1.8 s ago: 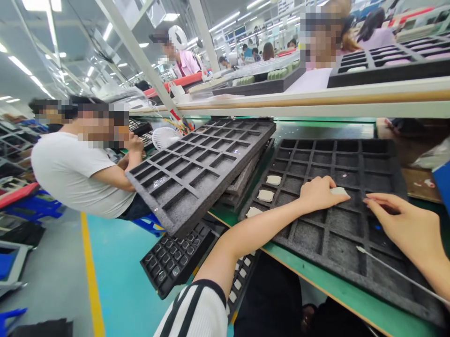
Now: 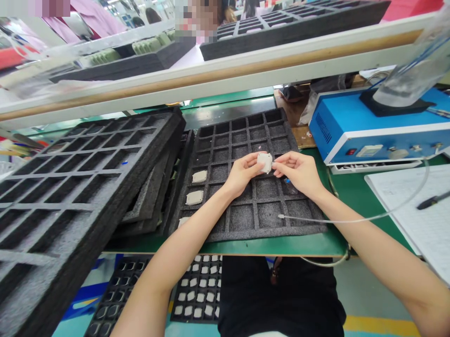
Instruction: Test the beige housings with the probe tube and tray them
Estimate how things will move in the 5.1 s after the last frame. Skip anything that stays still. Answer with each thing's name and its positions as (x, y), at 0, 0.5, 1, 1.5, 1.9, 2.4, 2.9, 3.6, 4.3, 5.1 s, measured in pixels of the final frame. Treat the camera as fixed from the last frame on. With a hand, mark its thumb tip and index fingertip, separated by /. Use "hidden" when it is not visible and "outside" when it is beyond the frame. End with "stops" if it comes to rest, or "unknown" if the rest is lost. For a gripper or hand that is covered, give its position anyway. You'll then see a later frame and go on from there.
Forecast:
beige housing: (264, 163) (266, 165) (267, 169) (268, 171) (266, 169) (267, 171) (265, 162) (260, 166) (262, 170) (265, 168)
left hand: (268, 164)/(268, 154) (269, 167)/(268, 157) (268, 168)/(271, 163) (270, 171)/(273, 166) (265, 170)/(265, 167) (266, 170)/(268, 166) (266, 163)/(260, 161) (261, 161)/(261, 163) (263, 163)/(262, 167) (267, 162)/(264, 164)
right hand: (270, 165)/(276, 165) (270, 166)/(275, 161) (269, 170)/(269, 160) (274, 171)/(269, 162) (269, 176)/(267, 158) (269, 175)/(264, 156) (271, 168)/(276, 162) (273, 176)/(269, 179) (273, 179)/(266, 181) (267, 174)/(270, 160)

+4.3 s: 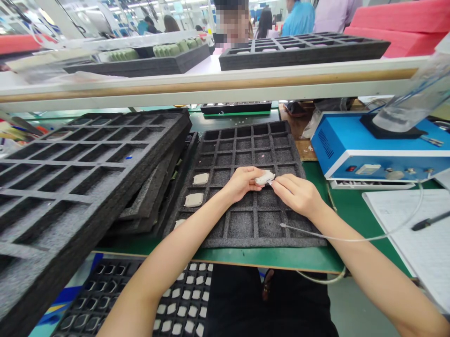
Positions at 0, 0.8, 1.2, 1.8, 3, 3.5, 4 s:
beige housing: (265, 178) (269, 176) (271, 177) (273, 177) outside hidden hidden
left hand: (267, 171)/(265, 175) (271, 171)/(268, 173) (273, 174)/(272, 174) (278, 181)/(268, 178) unknown
right hand: (276, 188)/(269, 189) (272, 182)/(275, 169) (273, 182)/(270, 166) (270, 180)/(271, 184) outside unknown

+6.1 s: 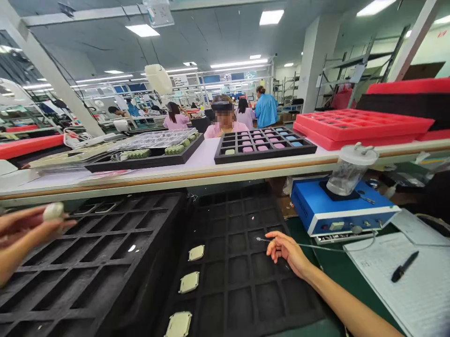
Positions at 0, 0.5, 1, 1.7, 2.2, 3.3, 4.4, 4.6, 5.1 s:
beige housing: hidden (250, 255) (260, 240) (261, 235) (264, 243) stops
clear probe tube: (327, 248) (331, 256) (329, 264) (324, 254) (325, 259) (317, 257) (327, 258) stops
right hand: (274, 237)/(266, 239) (274, 253)/(272, 254) (281, 248)/(280, 247) (280, 247)/(275, 248) (284, 244)/(285, 246) stops

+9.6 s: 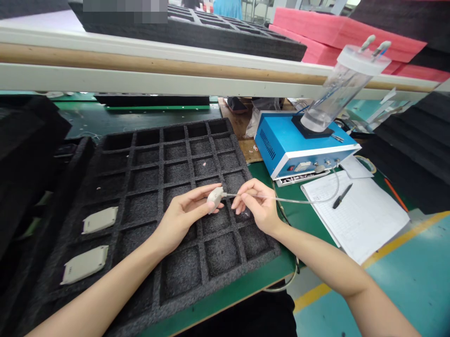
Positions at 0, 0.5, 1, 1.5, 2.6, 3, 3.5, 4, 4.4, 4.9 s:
beige housing: (216, 197) (216, 196) (215, 197) (215, 198) (113, 188) (109, 191) stops
clear probe tube: (293, 201) (293, 201) (293, 201) (293, 202) (303, 203) (289, 200) (277, 197) (279, 195) (288, 200) (307, 207)
left hand: (218, 202)/(221, 186) (218, 202)/(221, 185) (217, 202)/(220, 186) (218, 203)/(221, 186) (115, 181)/(121, 184) unknown

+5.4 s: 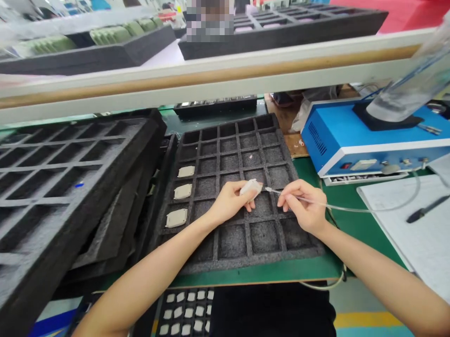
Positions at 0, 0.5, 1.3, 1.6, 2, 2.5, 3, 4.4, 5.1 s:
beige housing: (251, 189) (252, 185) (246, 180) (247, 178) (259, 186) (260, 189) stops
clear probe tube: (352, 210) (349, 207) (349, 208) (350, 208) (349, 206) (328, 202) (322, 201) (348, 202) (348, 202)
left hand: (261, 189)/(264, 186) (254, 178)/(262, 182) (256, 179)/(253, 182) (244, 171)/(256, 175) (263, 199)/(266, 173) (263, 204)/(268, 178) (263, 206)/(268, 178) (263, 201)/(266, 178) (263, 200)/(266, 179)

